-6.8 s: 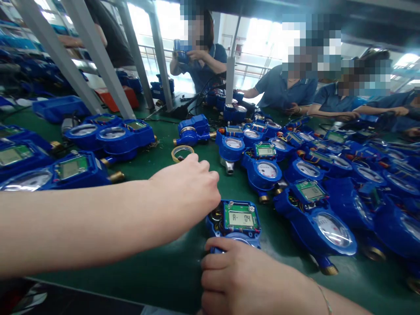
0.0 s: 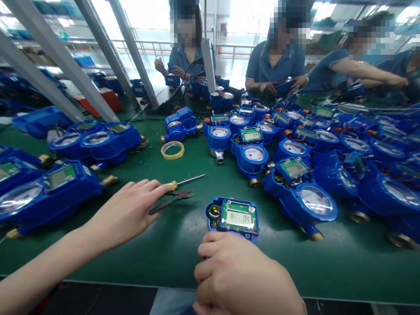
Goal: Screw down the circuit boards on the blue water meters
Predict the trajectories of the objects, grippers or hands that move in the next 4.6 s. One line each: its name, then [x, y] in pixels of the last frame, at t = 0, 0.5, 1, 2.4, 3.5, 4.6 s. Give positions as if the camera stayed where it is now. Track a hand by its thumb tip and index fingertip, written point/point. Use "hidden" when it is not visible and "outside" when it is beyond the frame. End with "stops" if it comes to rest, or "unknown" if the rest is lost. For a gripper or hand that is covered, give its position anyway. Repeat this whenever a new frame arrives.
pliers with black and green handles: [171, 200] [188, 197] [189, 184] [185, 202] [192, 209] [194, 209]
left hand: [162, 201]/[175, 189] [170, 194]/[196, 188] [183, 200]/[199, 197] [184, 218]/[202, 202] [162, 221]/[193, 203] [166, 218]/[195, 200]
right hand: [198, 300]/[213, 303] [197, 303]/[214, 305] [193, 312]/[195, 291] [187, 302]/[196, 286] [193, 313]/[190, 291] [191, 314]/[188, 292]

